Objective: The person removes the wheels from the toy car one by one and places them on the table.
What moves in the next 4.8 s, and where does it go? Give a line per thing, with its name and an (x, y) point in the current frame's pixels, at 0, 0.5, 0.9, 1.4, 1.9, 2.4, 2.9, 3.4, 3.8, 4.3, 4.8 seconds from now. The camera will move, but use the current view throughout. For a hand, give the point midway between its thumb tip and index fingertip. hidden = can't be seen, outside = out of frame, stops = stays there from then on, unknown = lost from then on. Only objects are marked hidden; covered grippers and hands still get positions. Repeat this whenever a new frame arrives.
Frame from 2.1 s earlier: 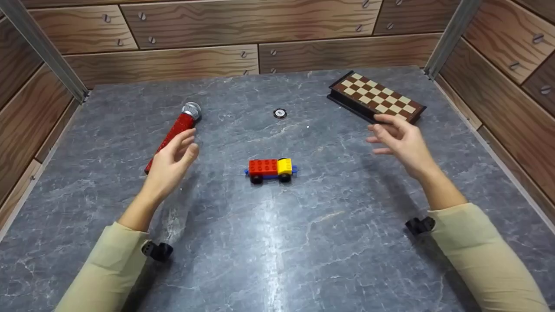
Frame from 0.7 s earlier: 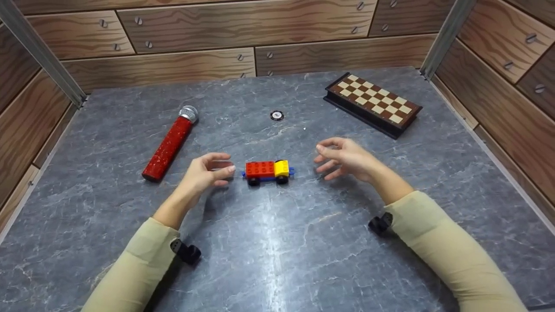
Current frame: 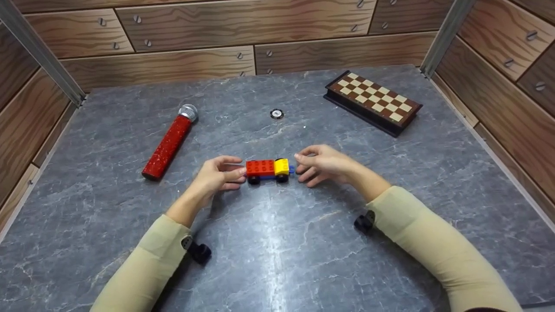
red and yellow toy car: (268, 169) (268, 169) (270, 164) (272, 154) (276, 149) (276, 150) (275, 152) (272, 153) (272, 151) (276, 152) (276, 154)
black toy wheel: (282, 178) (283, 177) (285, 172) (287, 161) (294, 152) (295, 151) (294, 151) (288, 148) stops
black toy wheel: (253, 179) (254, 180) (257, 175) (259, 168) (267, 165) (269, 167) (272, 172) (272, 173) (275, 170) (281, 172) (281, 174)
left hand: (253, 170) (257, 171) (258, 167) (259, 159) (264, 159) (266, 158) (275, 164) (273, 163) (275, 162) (279, 163) (277, 160)
right hand: (303, 162) (296, 166) (296, 162) (298, 152) (301, 143) (301, 142) (298, 142) stops

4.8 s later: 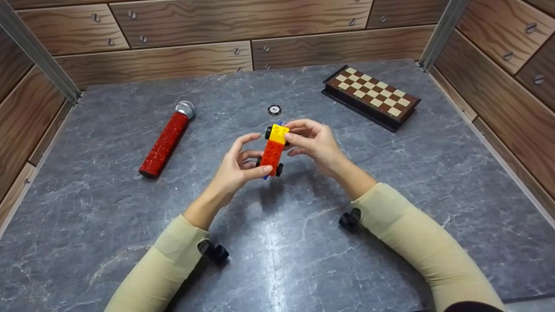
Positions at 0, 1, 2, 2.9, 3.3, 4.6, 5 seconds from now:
red and yellow toy car: (274, 150) (272, 159) stops
right hand: (292, 138) (287, 143) (289, 143) (288, 148) stops

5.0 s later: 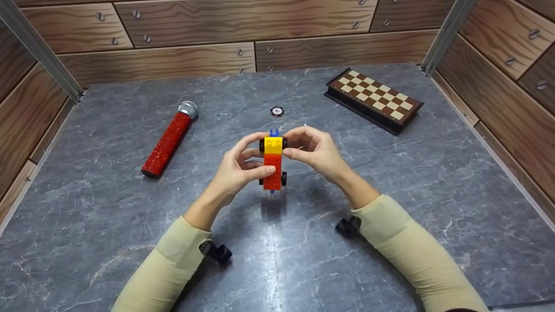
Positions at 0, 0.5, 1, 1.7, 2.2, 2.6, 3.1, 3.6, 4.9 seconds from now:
red and yellow toy car: (273, 162) (272, 163) (273, 165) (272, 166) (269, 161) (269, 161) (268, 161) (267, 161) (260, 156)
black toy wheel: (285, 143) (287, 145) (288, 147) (288, 149) (285, 144) (286, 145) (285, 144) (285, 144) (273, 154)
black toy wheel: (284, 179) (283, 182) (283, 184) (283, 183) (280, 179) (278, 179) (278, 180) (278, 180) (272, 174)
right hand: (292, 150) (293, 152) (295, 153) (295, 154) (292, 150) (293, 151) (292, 149) (290, 150) (281, 156)

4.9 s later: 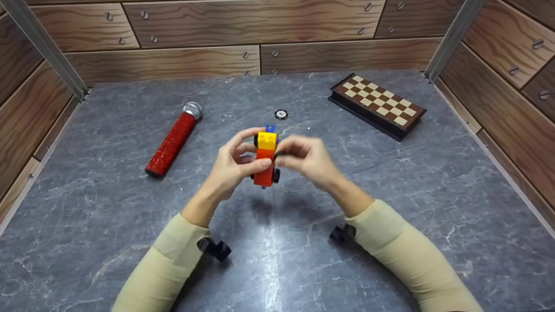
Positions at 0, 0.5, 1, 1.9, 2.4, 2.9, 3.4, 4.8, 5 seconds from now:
black toy wheel: (278, 157) (294, 136) (307, 135) (311, 140) (313, 141) hidden hidden (314, 141) (314, 141)
black toy wheel: (277, 176) (276, 174) (276, 172) (277, 172) (277, 172) (276, 171) (277, 169) (277, 164) (275, 163)
left hand: (278, 152) (275, 148) (273, 147) (273, 147) (273, 147) (272, 146) (272, 147) (269, 143) (268, 142)
right hand: (286, 159) (297, 140) (310, 140) (317, 144) (322, 143) (307, 142) (296, 150) (285, 169) (283, 167)

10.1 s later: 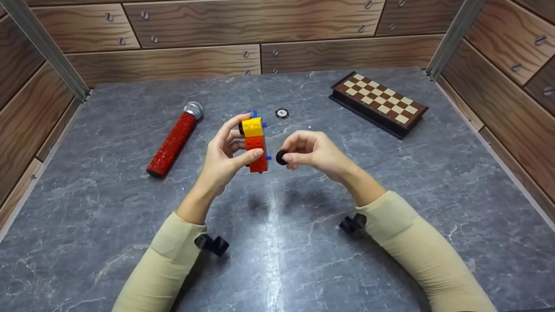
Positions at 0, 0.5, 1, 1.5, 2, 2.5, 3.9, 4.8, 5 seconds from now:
red and yellow toy car: (255, 144) (257, 144) (259, 145) (260, 146) (262, 147) (262, 148) (266, 150) (270, 153) (272, 154)
black toy wheel: (282, 157) (304, 142) (324, 131) (327, 137) (330, 140) (332, 139) hidden hidden hidden
left hand: (265, 139) (265, 138) (266, 139) (267, 140) (269, 142) (270, 142) (272, 144) (277, 147) (278, 148)
right hand: (291, 160) (313, 144) (331, 135) (335, 139) (338, 142) (341, 141) (313, 138) (292, 139) (288, 139)

